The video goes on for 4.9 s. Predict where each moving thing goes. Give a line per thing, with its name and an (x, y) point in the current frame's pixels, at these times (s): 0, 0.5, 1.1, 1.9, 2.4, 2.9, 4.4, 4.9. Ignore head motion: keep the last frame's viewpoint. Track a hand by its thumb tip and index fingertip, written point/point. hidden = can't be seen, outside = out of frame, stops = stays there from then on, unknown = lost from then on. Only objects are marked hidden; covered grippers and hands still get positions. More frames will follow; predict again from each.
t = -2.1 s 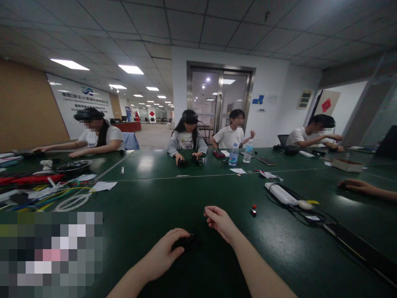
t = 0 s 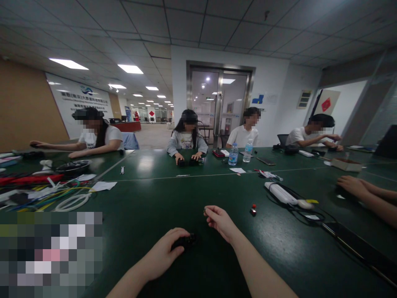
small black device: (185, 241) (185, 241) (182, 239) (181, 241) (186, 242) (119, 220) (114, 222) (114, 222)
tiny dark metallic insert piece: (205, 213) (205, 213) (190, 232) hidden hidden hidden hidden hidden
left hand: (181, 250)/(191, 236) (181, 249)/(190, 236) (182, 250)/(189, 229) (183, 249)/(189, 239) (180, 248)/(192, 244) (116, 222)/(116, 216) (114, 222)/(111, 218) (112, 223)/(110, 219)
right hand: (207, 210)/(204, 209) (206, 209)/(205, 209) (192, 239)/(189, 231) (191, 248)/(187, 241) (190, 253)/(187, 236) (205, 216)/(203, 217) stops

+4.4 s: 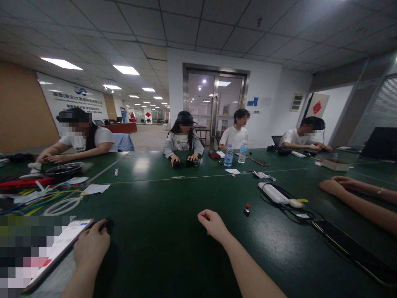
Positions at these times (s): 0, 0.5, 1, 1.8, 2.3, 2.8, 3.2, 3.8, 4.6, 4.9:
small black device: (106, 225) (106, 226) (106, 226) hidden hidden (182, 247) (182, 245) (182, 245) (178, 242) (178, 242)
right hand: (199, 217)/(198, 218) (199, 217)/(198, 218) (199, 217)/(198, 218) (201, 215)/(199, 217) (205, 211)/(202, 212) (188, 256)/(186, 245) (209, 213)/(209, 212) (209, 216)/(208, 211) (214, 213)/(215, 212) (215, 212)/(215, 210)

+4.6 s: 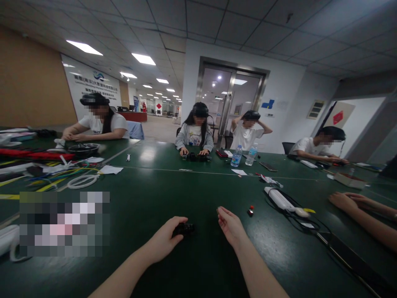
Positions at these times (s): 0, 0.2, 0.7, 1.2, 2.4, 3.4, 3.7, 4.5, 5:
small black device: (184, 228) (184, 229) (185, 229) (183, 230) hidden (116, 205) stops
tiny dark metallic insert piece: (218, 213) (218, 210) (204, 209) hidden hidden hidden hidden hidden hidden
right hand: (219, 209)/(220, 207) (220, 208)/(220, 206) (205, 214)/(205, 207) (191, 236)/(187, 230) (215, 216)/(212, 213) stops

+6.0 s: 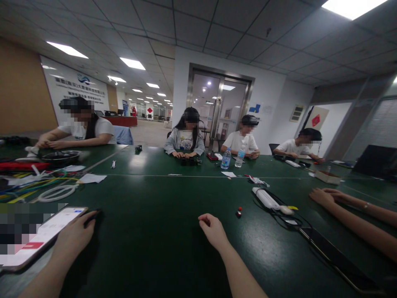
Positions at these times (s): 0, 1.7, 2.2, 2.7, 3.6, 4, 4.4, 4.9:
small black device: (96, 218) (95, 218) (95, 218) (134, 219) (168, 242) stops
left hand: (93, 217)/(95, 212) (92, 217)/(94, 212) (92, 217)/(94, 212) (130, 225)/(136, 217) (164, 253)/(172, 229) (163, 252)/(171, 231) stops
right hand: (201, 222)/(198, 219) (201, 222)/(198, 219) (201, 223)/(198, 219) (200, 223)/(197, 220) (209, 209)/(210, 207) (216, 208)/(217, 208) stops

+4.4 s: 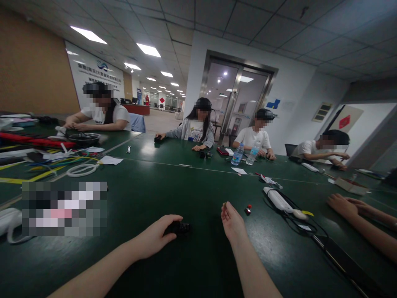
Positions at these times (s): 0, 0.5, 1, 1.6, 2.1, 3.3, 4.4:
small black device: (178, 227) (178, 227) (178, 228) (176, 227) (176, 228) (117, 195) (115, 195)
left hand: (173, 236)/(181, 218) (174, 236)/(182, 219) (174, 236)/(182, 220) (175, 237)/(183, 223) (176, 236)/(181, 228) (114, 194)/(116, 190) (114, 195)/(114, 190)
right hand: (227, 202)/(227, 203) (225, 203)/(228, 202) (223, 202)/(223, 202) (186, 231)/(182, 223) (184, 235)/(178, 227) (214, 211)/(210, 207) (213, 212)/(209, 208)

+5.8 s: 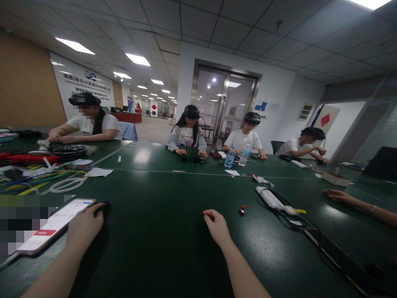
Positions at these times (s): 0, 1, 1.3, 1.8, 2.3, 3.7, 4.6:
small black device: (104, 208) (104, 208) (104, 208) (104, 208) (103, 208) (178, 239) (178, 238)
left hand: (103, 208)/(102, 204) (101, 209)/(101, 203) (100, 209)/(101, 203) (101, 209)/(101, 203) (101, 209)/(101, 204) (173, 247)/(181, 233) (172, 248)/(173, 248)
right hand: (207, 217)/(203, 213) (206, 217)/(203, 213) (207, 217)/(203, 213) (206, 217)/(203, 213) (206, 217)/(203, 214) (212, 206)/(212, 204) (214, 207)/(217, 204)

